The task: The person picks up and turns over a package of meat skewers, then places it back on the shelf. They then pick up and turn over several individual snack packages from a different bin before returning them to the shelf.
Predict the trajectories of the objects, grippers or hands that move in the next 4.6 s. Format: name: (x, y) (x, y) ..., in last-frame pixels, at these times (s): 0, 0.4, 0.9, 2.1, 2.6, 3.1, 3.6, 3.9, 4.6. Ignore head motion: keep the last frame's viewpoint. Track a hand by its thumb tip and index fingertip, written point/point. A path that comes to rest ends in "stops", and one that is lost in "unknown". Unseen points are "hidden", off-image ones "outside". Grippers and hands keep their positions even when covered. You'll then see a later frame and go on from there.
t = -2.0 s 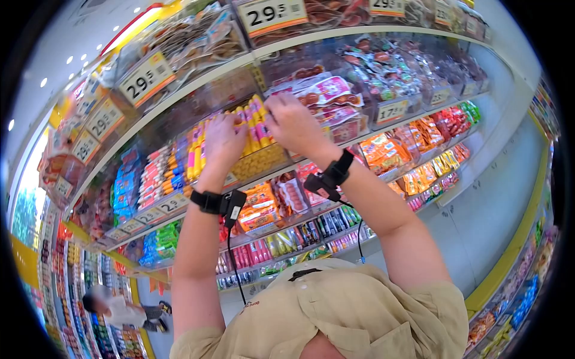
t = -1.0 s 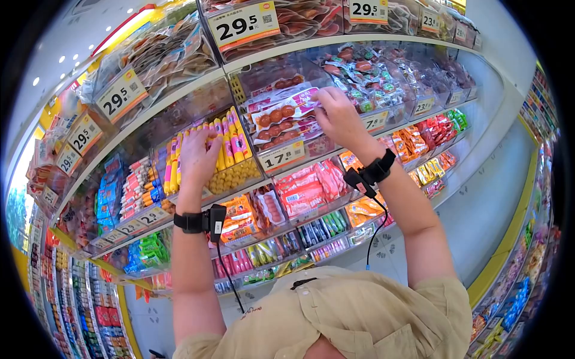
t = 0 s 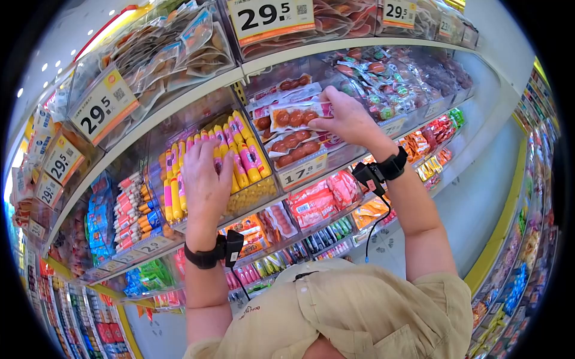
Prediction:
bunch of pink meatball skewer packs: (301, 117) (308, 92) (311, 113) (301, 103) (296, 88) (314, 88) (286, 99) (286, 102) (280, 113)
left hand: (227, 156)/(217, 144) (264, 137)/(253, 118) (296, 122)/(292, 102) (283, 111)/(285, 91) (283, 110)/(282, 84) (299, 92)/(263, 85) (289, 76)/(294, 80) (283, 81)/(286, 76) (281, 92)/(287, 93)
right hand: (314, 122)/(326, 102) (326, 88)/(331, 85) (319, 111)/(310, 91) (315, 116)/(302, 89) (317, 103)/(302, 77) (314, 81)/(301, 85) (295, 105)/(275, 82) (295, 100)/(274, 81) (297, 74)/(286, 75)

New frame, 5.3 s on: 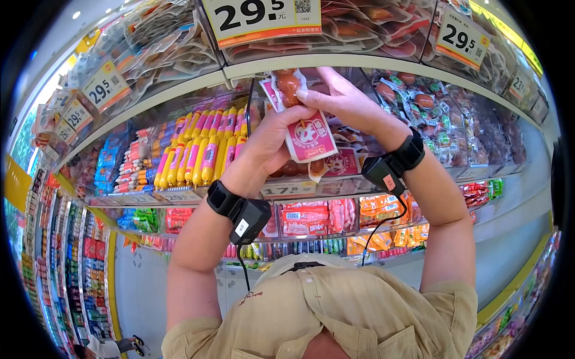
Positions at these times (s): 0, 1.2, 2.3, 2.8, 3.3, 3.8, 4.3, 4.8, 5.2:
bunch of pink meatball skewer packs: (301, 121) (247, 138) (223, 141) (221, 140) stops
pink meatball skewer pack: hidden (313, 102) (296, 97) (293, 114) (316, 81) (301, 94) (286, 83) hidden hidden
left hand: (308, 106)/(312, 99) (242, 124)/(268, 111) (212, 124)/(229, 108) (215, 123)/(235, 109) (215, 122)/(233, 109) (219, 123)/(235, 110) (220, 124)/(238, 113) (218, 123)/(236, 112) (218, 121)/(234, 109)
right hand: (302, 95)/(301, 68) (319, 144)/(318, 127) (309, 126)/(289, 89) (318, 135)/(287, 105) (329, 95)/(314, 66) (319, 112)/(312, 98) (310, 78)/(297, 74) (299, 79)/(293, 74) (302, 77)/(295, 73)

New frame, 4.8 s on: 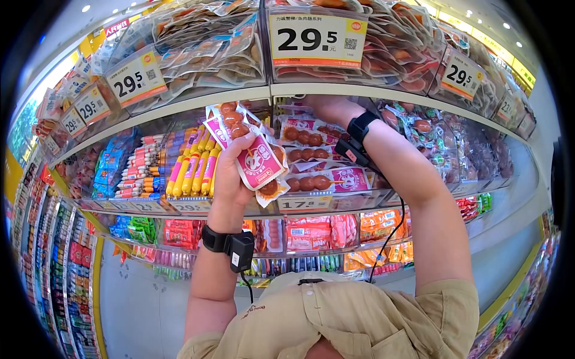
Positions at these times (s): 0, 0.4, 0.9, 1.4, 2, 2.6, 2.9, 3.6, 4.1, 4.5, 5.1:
right hand: (312, 102)/(306, 96) (317, 100)/(311, 96) (319, 121)/(316, 116) (319, 74)/(317, 62) (316, 87)/(310, 72) (321, 90)/(315, 85) (317, 113)/(315, 110) (317, 86)/(310, 72) (317, 85)/(313, 78) (325, 92)/(320, 87) (321, 166)/(315, 149)

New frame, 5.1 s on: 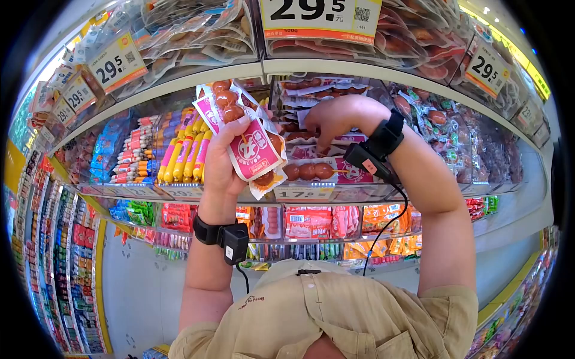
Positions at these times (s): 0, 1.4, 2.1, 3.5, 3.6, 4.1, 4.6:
pink meatball skewer pack: (323, 138) (346, 86) (341, 84) hidden hidden hidden hidden
right hand: (324, 153)/(319, 134) (351, 52)/(348, 40) (326, 72)/(318, 68) (331, 58)/(325, 43) (328, 57)/(323, 44) (337, 65)/(331, 59) (340, 70)/(334, 62)

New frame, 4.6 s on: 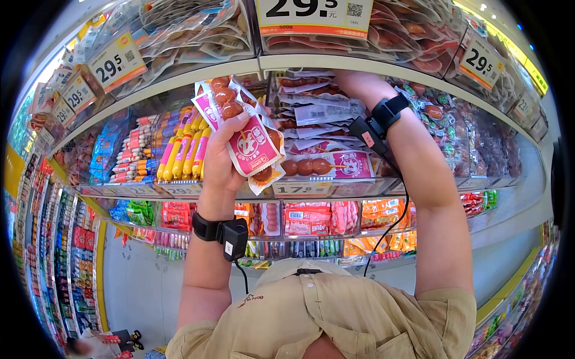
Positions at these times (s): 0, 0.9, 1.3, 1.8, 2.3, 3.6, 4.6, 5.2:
bunch of pink meatball skewer packs: (243, 130) (242, 131) (243, 131) (242, 131) (243, 131) (242, 131) (243, 128) (289, 124)
pink meatball skewer pack: (327, 165) (319, 163) (341, 98) (322, 90) (306, 84) hidden hidden hidden
pink meatball skewer pack: hidden hidden (332, 158) (332, 158) (332, 158) (318, 99) (350, 120) (350, 120)
left hand: (242, 117)/(257, 104) (243, 114)/(256, 102) (241, 115)/(256, 104) (242, 116)/(255, 104) (243, 115)/(256, 103) (242, 115)/(256, 103) (247, 112)/(259, 99) (293, 106)/(296, 100)
right hand: (336, 67)/(330, 59) (318, 174)/(319, 155) (322, 88)/(316, 88) (321, 51)/(310, 38) (314, 71)/(307, 60) (329, 103)/(321, 85) (320, 98)/(324, 95) (321, 89)/(307, 98)

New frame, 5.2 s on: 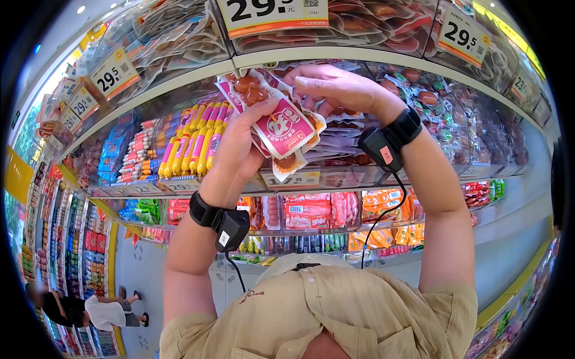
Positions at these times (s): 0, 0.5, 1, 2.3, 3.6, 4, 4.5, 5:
bunch of pink meatball skewer packs: (271, 117) (301, 136) (306, 109) (299, 99) (289, 100) (288, 100) (282, 104) (281, 103)
pink meatball skewer pack: hidden hidden hidden (333, 79) (313, 109) stops
pink meatball skewer pack: hidden hidden hidden (312, 99) (304, 95) (309, 97) (347, 84) (324, 89)
left hand: (272, 100)/(278, 94) (306, 127)/(314, 119) (310, 87)/(317, 88) (298, 80)/(302, 79) (297, 70)/(305, 70) (296, 72)/(299, 76) (298, 71)/(303, 83) (296, 70)/(304, 78)
right hand: (297, 81)/(290, 92) (309, 91)/(297, 98) (313, 73)/(303, 70) (329, 51)/(324, 59) (314, 91)/(309, 87) (307, 65)/(307, 75) (330, 68)/(342, 82) (331, 91)/(320, 78)

